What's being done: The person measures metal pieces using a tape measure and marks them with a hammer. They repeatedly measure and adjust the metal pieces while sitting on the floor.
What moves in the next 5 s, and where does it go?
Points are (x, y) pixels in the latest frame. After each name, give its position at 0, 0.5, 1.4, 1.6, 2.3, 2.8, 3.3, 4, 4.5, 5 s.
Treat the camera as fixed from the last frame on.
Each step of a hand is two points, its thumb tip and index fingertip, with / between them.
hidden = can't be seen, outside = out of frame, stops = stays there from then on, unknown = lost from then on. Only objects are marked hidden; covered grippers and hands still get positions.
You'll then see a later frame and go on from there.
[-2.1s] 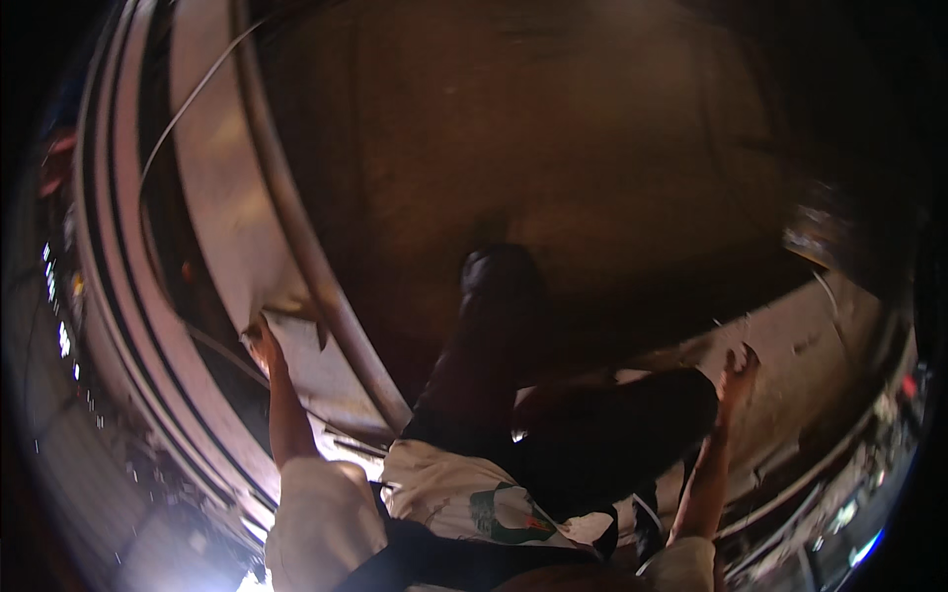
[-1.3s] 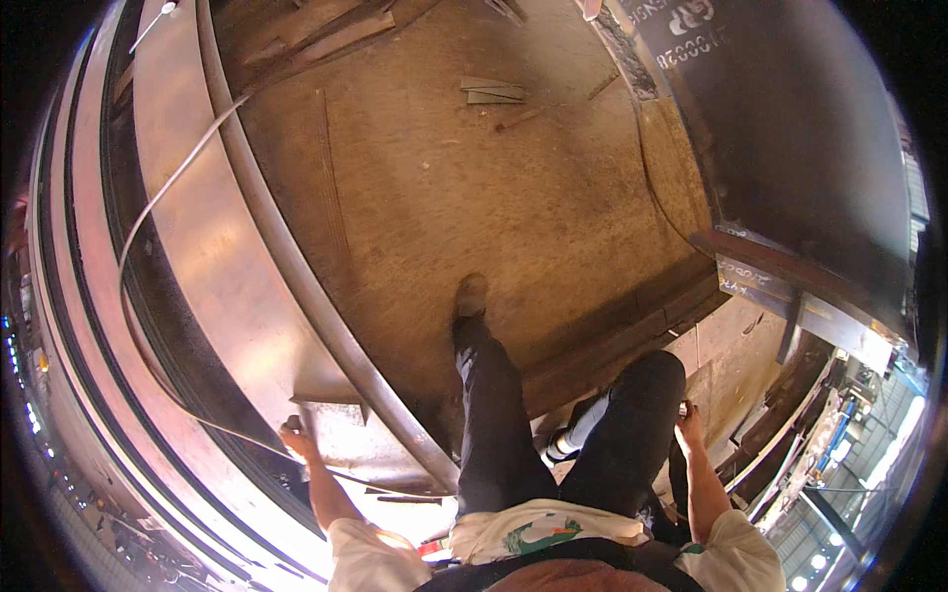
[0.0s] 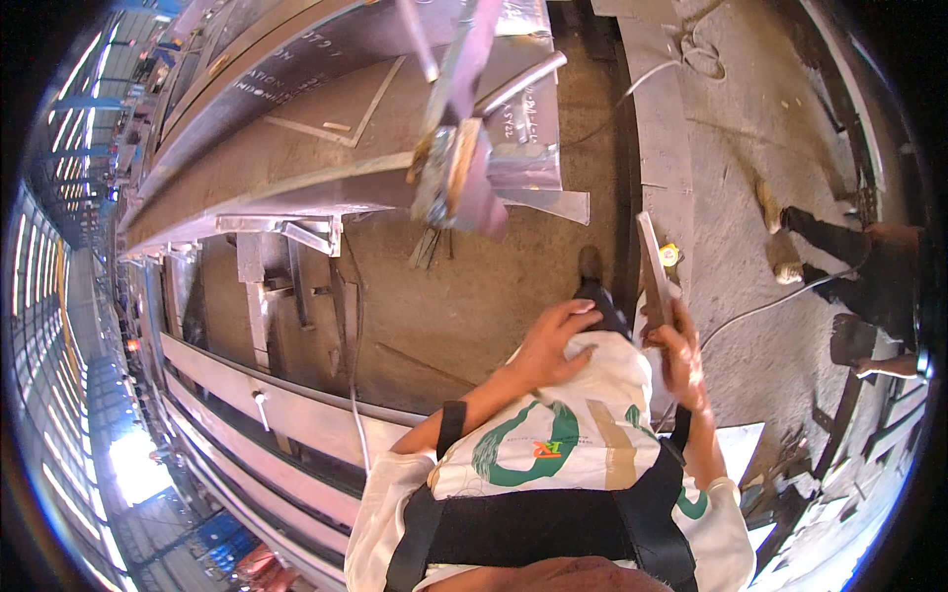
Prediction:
steel hammer with pipe handle: (517, 86) (517, 86) (517, 86) (517, 86) (517, 86) (507, 106) (666, 184) (668, 246) (738, 275) (793, 333)
steel wedge with flattened head: (655, 269) (619, 161) (534, 148) (530, 145) (528, 138) (552, 147) stops
left hand: (591, 346)/(599, 316) (579, 295)/(569, 283) (566, 286)/(554, 281) (564, 286)/(553, 281) (567, 290)/(555, 283) (536, 308)/(527, 305) (478, 348)/(473, 349) (492, 327)/(484, 327) (473, 334)/(467, 335) (473, 336)/(467, 334)
right hand: (662, 331)/(656, 305) (652, 202)/(640, 178) (569, 186)/(568, 160) (564, 183)/(565, 157) (566, 162)/(557, 140) (524, 117)/(505, 95) (675, 218)/(670, 233) (644, 273)/(640, 287) (722, 273)/(699, 280) (782, 330)/(775, 332)

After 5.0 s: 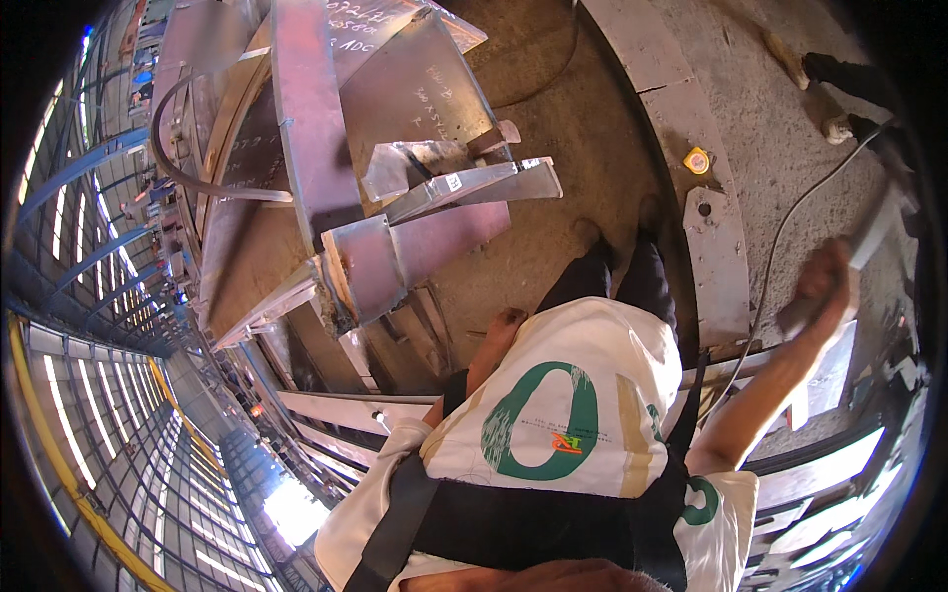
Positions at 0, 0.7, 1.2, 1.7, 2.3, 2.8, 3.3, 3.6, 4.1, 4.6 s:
steel hammer with pipe handle: (850, 255) (719, 200) (755, 230) (743, 219) (771, 357) (826, 220) (745, 52) (710, 14) outside outside
left hand: (525, 316)/(522, 313) (518, 310)/(515, 306) (524, 318)/(522, 317) (610, 285)/(605, 276) (583, 268)/(578, 260) (641, 215)/(634, 209) (649, 197)/(641, 210) (684, 155)/(672, 168) outside outside
right hand: (838, 245)/(830, 249) (698, 251)/(696, 263) (721, 225)/(704, 228) (725, 265)/(735, 258) (760, 357)/(754, 366) (817, 231)/(821, 240) (767, 52)/(769, 49) (734, 8)/(736, 7) outside unknown

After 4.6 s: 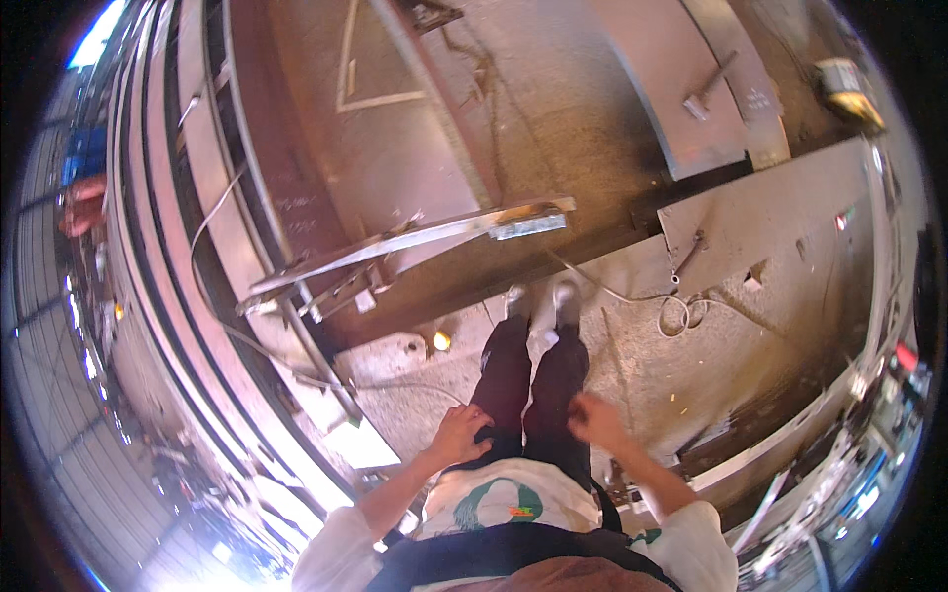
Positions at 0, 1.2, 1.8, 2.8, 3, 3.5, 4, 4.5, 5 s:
yellow tape measure: (441, 340) (441, 340) (440, 332) (431, 322) (435, 317) (484, 284) (432, 250) (425, 244) (420, 249)
left hand: (489, 443)/(490, 425) (567, 485)/(569, 478) (444, 329)/(426, 334) (424, 325)/(420, 327) (421, 329)/(416, 336) (427, 334)/(409, 338) (467, 355)/(465, 352) stops
right hand: (572, 425)/(573, 409) (633, 417)/(634, 408) (459, 332)/(453, 328) (443, 331)/(419, 324) (446, 325)/(426, 315) (483, 291)/(475, 284) (430, 259)/(429, 251) (421, 255)/(419, 243) (416, 260)/(415, 248)

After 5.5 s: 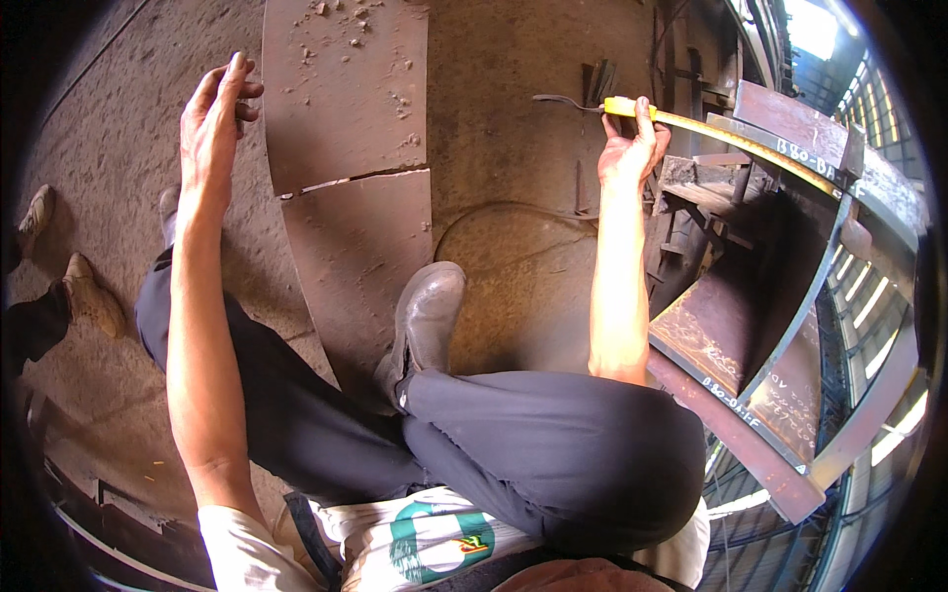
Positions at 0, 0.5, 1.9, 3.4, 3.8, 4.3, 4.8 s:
steel hammer with pipe handle: hidden hidden hidden (425, 469) (432, 482) (662, 352) (813, 425)
yellow tape measure: (628, 108) (628, 109) (629, 110) (394, 155) (424, 169) (276, 78) (244, 81)
left hand: (240, 63)/(255, 68) (242, 60)/(255, 65) (243, 61)/(259, 62) (429, 114)/(427, 118) (452, 130)/(449, 130) (304, 59)/(284, 46) (260, 43)/(254, 43)
right hand: (642, 102)/(649, 112) (644, 104)/(651, 113) (644, 105)/(651, 114) (440, 459)/(436, 465) (435, 481)/(429, 487) (637, 365)/(625, 357) (809, 382)/(805, 358)

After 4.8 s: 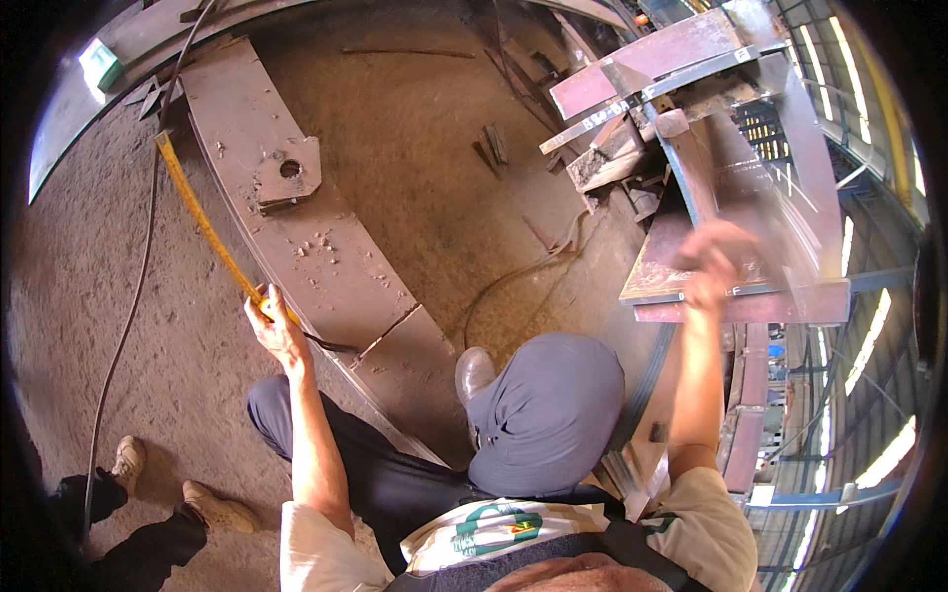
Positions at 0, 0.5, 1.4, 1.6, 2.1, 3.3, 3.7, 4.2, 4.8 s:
steel hammer with pipe handle: (733, 255) (710, 296) (643, 200) (632, 218) (386, 284) (392, 314) stops
yellow tape measure: (275, 311) (267, 313) (268, 317) (265, 316) (286, 349) (518, 213) (518, 188) (512, 182) (505, 174)
left hand: (272, 287)/(265, 287) (264, 291)/(256, 292) (271, 293)/(269, 294) (264, 295)/(257, 297) (285, 328)/(271, 323) (475, 333)/(462, 327) (493, 343)/(477, 334) (483, 345)/(465, 331) (486, 351)/(466, 337)
right hand: (702, 235)/(694, 224) (696, 293)/(659, 281) (685, 213)/(680, 212) (625, 236)/(611, 252) (385, 300)/(403, 281) (511, 208)/(529, 197) (507, 183)/(529, 171) (500, 179)/(526, 169) (494, 169)/(522, 162)

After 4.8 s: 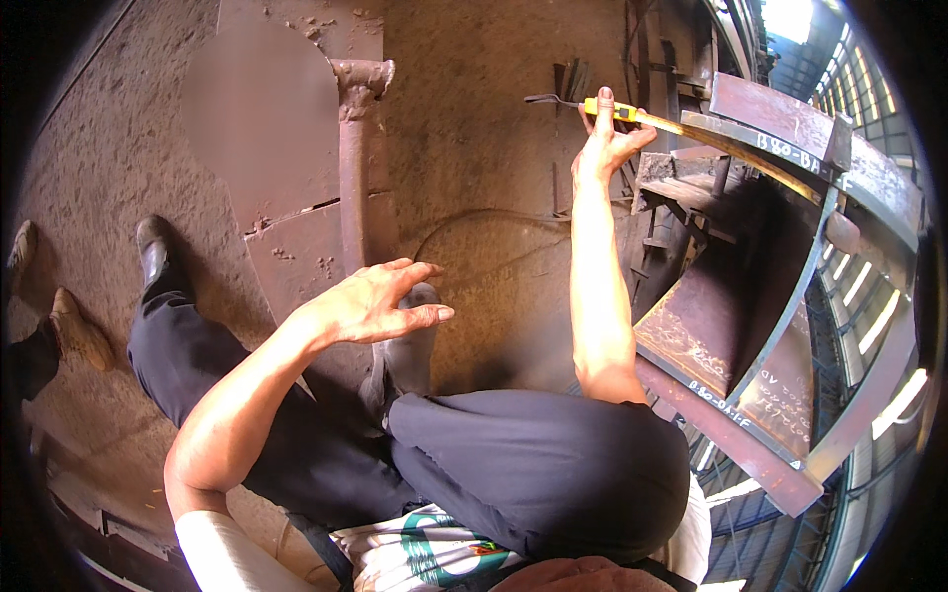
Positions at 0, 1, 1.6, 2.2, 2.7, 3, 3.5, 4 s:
yellow tape measure: (610, 110) (602, 115) (604, 112) (623, 331) (729, 400) (837, 365) (802, 323) (799, 311)
left hand: (451, 316)/(433, 271) (443, 317)/(429, 270) (441, 319)/(428, 269) (632, 157)/(711, 159) unknown
right hand: (605, 94)/(637, 113) (600, 100)/(631, 112) (599, 97)/(633, 114) (609, 330)/(634, 296) (703, 371)/(712, 357) (861, 385)/(859, 363) (844, 345)/(844, 334) (842, 346)/(844, 340)

